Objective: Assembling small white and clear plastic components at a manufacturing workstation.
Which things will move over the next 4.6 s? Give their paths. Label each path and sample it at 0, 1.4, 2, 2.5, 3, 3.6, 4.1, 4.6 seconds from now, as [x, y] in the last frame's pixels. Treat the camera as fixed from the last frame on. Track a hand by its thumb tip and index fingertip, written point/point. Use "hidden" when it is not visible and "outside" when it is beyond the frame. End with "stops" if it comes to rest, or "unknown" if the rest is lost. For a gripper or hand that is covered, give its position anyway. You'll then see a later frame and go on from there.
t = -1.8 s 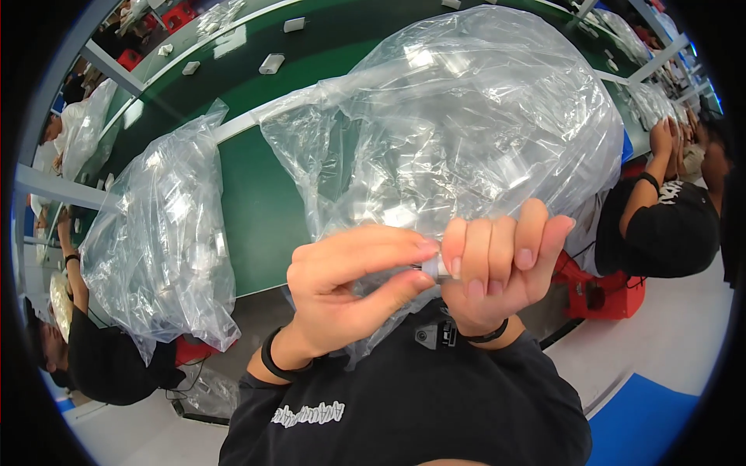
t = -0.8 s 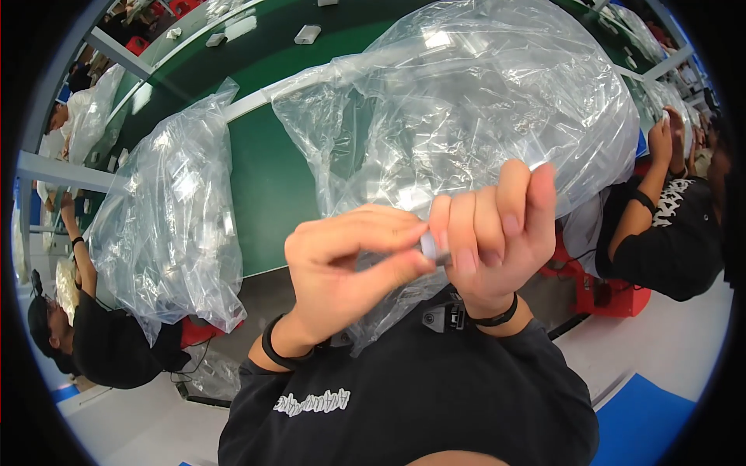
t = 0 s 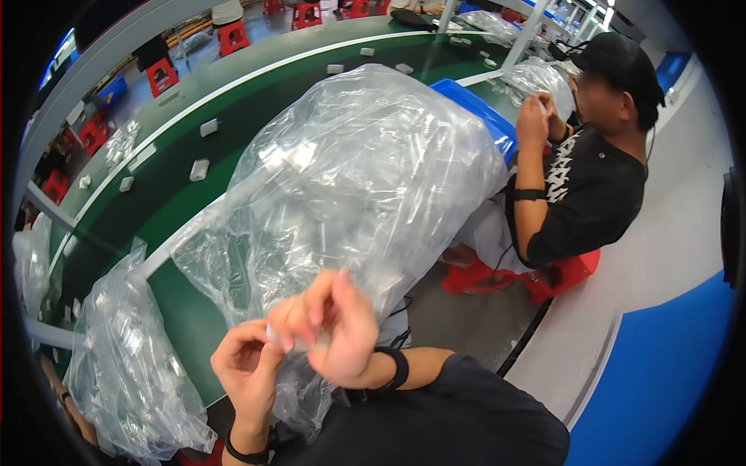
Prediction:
white component in clear shell: [287, 337] [322, 311] [321, 337] [304, 343] [307, 330] [316, 313] [308, 331] [311, 324]
left hand: [282, 342]/[271, 335] [263, 331]/[254, 307] [302, 337]/[297, 331] [277, 348]/[263, 339] [273, 338]/[264, 318] [306, 343]/[279, 313] [310, 353]/[269, 298] [282, 333]/[278, 308]
right hand: [351, 271]/[320, 315] [380, 223]/[353, 259] [402, 279]/[359, 316] [348, 233]/[328, 285] [373, 226]/[340, 280] [393, 223]/[355, 268] [388, 251]/[349, 303] [389, 232]/[352, 282]

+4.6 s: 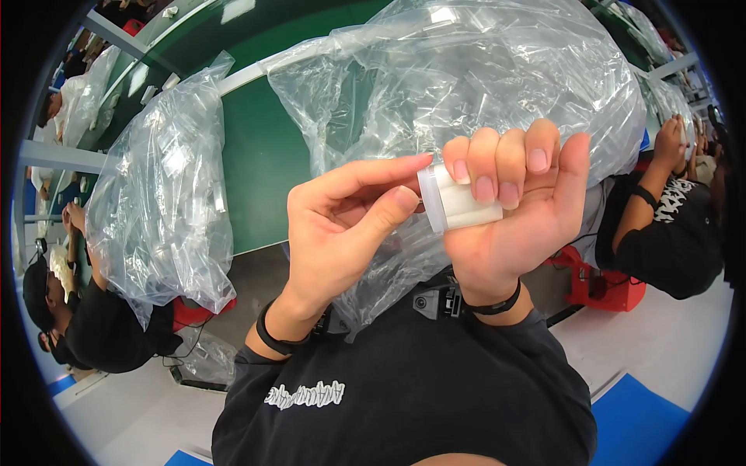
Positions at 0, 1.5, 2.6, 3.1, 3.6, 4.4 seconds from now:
white component in clear shell: [459, 197] [462, 195] [411, 177] [407, 167] [403, 189] [316, 16]
left hand: [409, 195]/[417, 160] [437, 242]/[427, 147] [383, 246]/[381, 119] [376, 238]/[379, 119] [377, 243]/[378, 148] [323, 26]/[298, 34]
right hand: [584, 140]/[546, 168] [467, 251]/[509, 209] [439, 207]/[448, 212] [433, 207]/[448, 203] [436, 225]/[444, 222] [493, 172]/[500, 159]

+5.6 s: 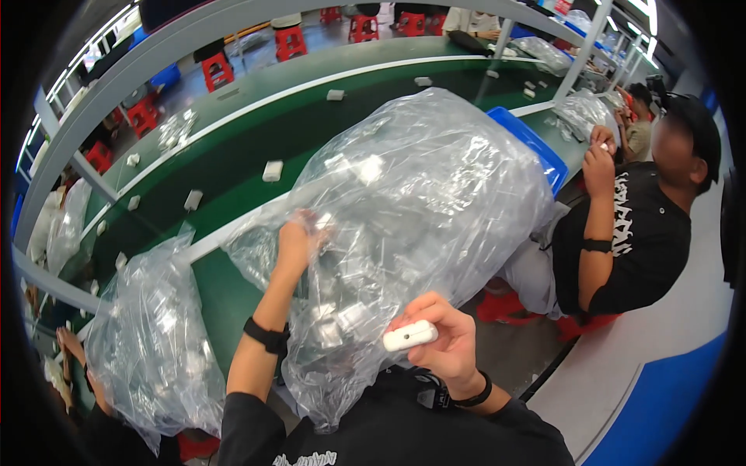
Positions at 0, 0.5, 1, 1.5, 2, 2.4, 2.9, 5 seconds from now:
white wired plastic insert: [410, 337] [393, 304] [397, 311] [389, 317] [388, 304] [399, 305] [396, 324] [394, 341]
clear plastic shell: hidden [301, 310] [312, 325] [320, 327] [321, 323] [330, 328] [329, 340] [353, 354]
left hand: [327, 229]/[311, 215] [304, 316]/[290, 285] [312, 338]/[295, 294] [320, 336]/[301, 301] [319, 330]/[304, 297] [330, 335]/[318, 304] [340, 370]/[315, 349] [342, 350]/[342, 326]
right hand: [407, 354]/[407, 327] [370, 332]/[376, 297] [353, 343]/[357, 316] [349, 335]/[357, 318] [346, 326]/[349, 313] [356, 330]/[358, 305] [377, 358]/[386, 309] [474, 316]/[395, 354]

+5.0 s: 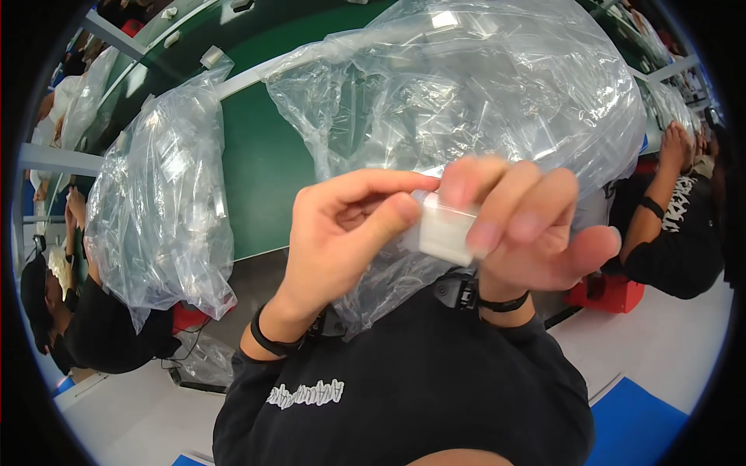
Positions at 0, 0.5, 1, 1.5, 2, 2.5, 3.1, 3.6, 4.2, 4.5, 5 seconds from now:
white wired plastic insert: [445, 230] [451, 220] [462, 242] [455, 265] [455, 238] [451, 227] [466, 215] [449, 215] [461, 199] [476, 207] [478, 207]
clear plastic shell: [450, 231] [459, 220] [467, 242] [465, 241] [462, 240] [457, 229] [472, 218] [457, 217] [470, 195] [485, 207] [486, 207]
left hand: [423, 220]/[431, 185] [429, 239]/[423, 183] [441, 253]/[437, 219] [440, 276]/[432, 236] [421, 244]/[421, 208] [420, 224]/[417, 196] [432, 221]/[426, 195] [426, 241]/[414, 204] [416, 231]/[400, 234] [428, 218]/[422, 191] [458, 245]/[443, 209]
right hand: [628, 229]/[530, 247] [598, 192]/[545, 216] [604, 225]/[548, 257] [616, 231]/[533, 297] [586, 181]/[536, 230] [579, 174]/[523, 222] [594, 191]/[533, 206] [557, 147]/[517, 183] [565, 140]/[493, 112] [594, 163]/[556, 155] [596, 168]/[557, 155]

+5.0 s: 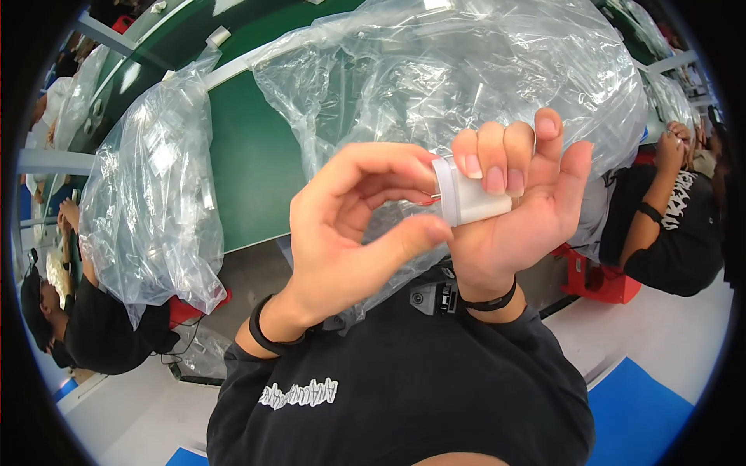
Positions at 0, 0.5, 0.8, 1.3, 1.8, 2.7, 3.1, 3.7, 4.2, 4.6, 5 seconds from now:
white wired plastic insert: [471, 190] [468, 197] [439, 203] [448, 215] [300, 10] outside outside outside outside outside hidden
clear plastic shell: [479, 190] [477, 199] [451, 203] [459, 216] [304, 9] outside outside outside outside outside hidden
white wired plastic insert: hidden [168, 52] [168, 52] [168, 52] [168, 52] [168, 52] [222, 59] [359, 101] [463, 154] [490, 205] [446, 171]
stacked white wired inserts: hidden hidden hidden hidden hidden [289, 8] [235, 29] [242, 119] stops
left hand: [448, 229]/[432, 191] [440, 234]/[430, 159] [421, 251]/[394, 161] [427, 258]/[405, 160] [296, 22]/[280, 24] [284, 18]/outside [242, 40]/[231, 22] [253, 134]/[231, 115] [387, 147]/[377, 88] [347, 80]/[334, 78] [331, 185]/[319, 142]
right hand: [596, 149]/[555, 133] [592, 153]/[548, 140] [473, 264]/[507, 188] [446, 264]/[487, 229] [502, 169]/[504, 154] [484, 169]/[484, 167] [479, 166]/[482, 164] [460, 186]/[461, 181] [462, 167]/[474, 140] [481, 222]/[497, 182] [439, 206]/[450, 147]

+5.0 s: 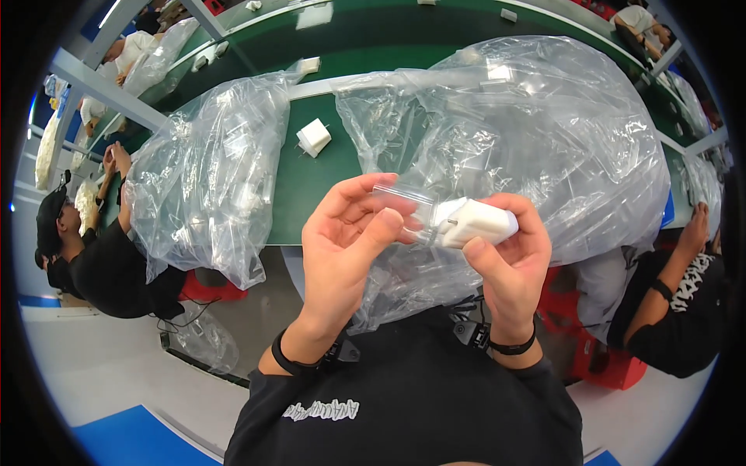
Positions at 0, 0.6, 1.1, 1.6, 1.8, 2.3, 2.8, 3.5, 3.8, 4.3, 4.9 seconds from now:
white wired plastic insert: [480, 225] [470, 227] [458, 232] [458, 226] [462, 243] [393, 247] [404, 219] [481, 258] [478, 267] [473, 246] [510, 243]
clear plastic shell: [403, 211] [403, 194] [407, 190] [410, 195] [405, 205] [443, 218] [441, 207] [484, 237] [478, 245] [473, 235] [517, 239]
stacked white wired inserts: [314, 137] [314, 137] [314, 137] [314, 137] [314, 137] [314, 137] [314, 137] [314, 137] [314, 137] [317, 134] [373, 53]
left hand: [392, 211]/[389, 177] [399, 202]/[389, 170] [404, 205]/[390, 162] [405, 207]/[393, 173] [397, 248]/[387, 200] [381, 262]/[384, 176] [422, 201]/[418, 169] [458, 257]/[465, 213] [453, 255]/[460, 221] [325, 133]/[313, 100] [383, 63]/[372, 49]
right hand: [469, 247]/[487, 204] [440, 221]/[464, 188] [434, 214]/[449, 193] [441, 203]/[443, 193] [432, 243]/[466, 187] [441, 253]/[469, 165] [450, 227]/[462, 214] [614, 259]/[553, 271] [607, 238]/[545, 284] [581, 220]/[535, 256] [590, 214]/[565, 241]

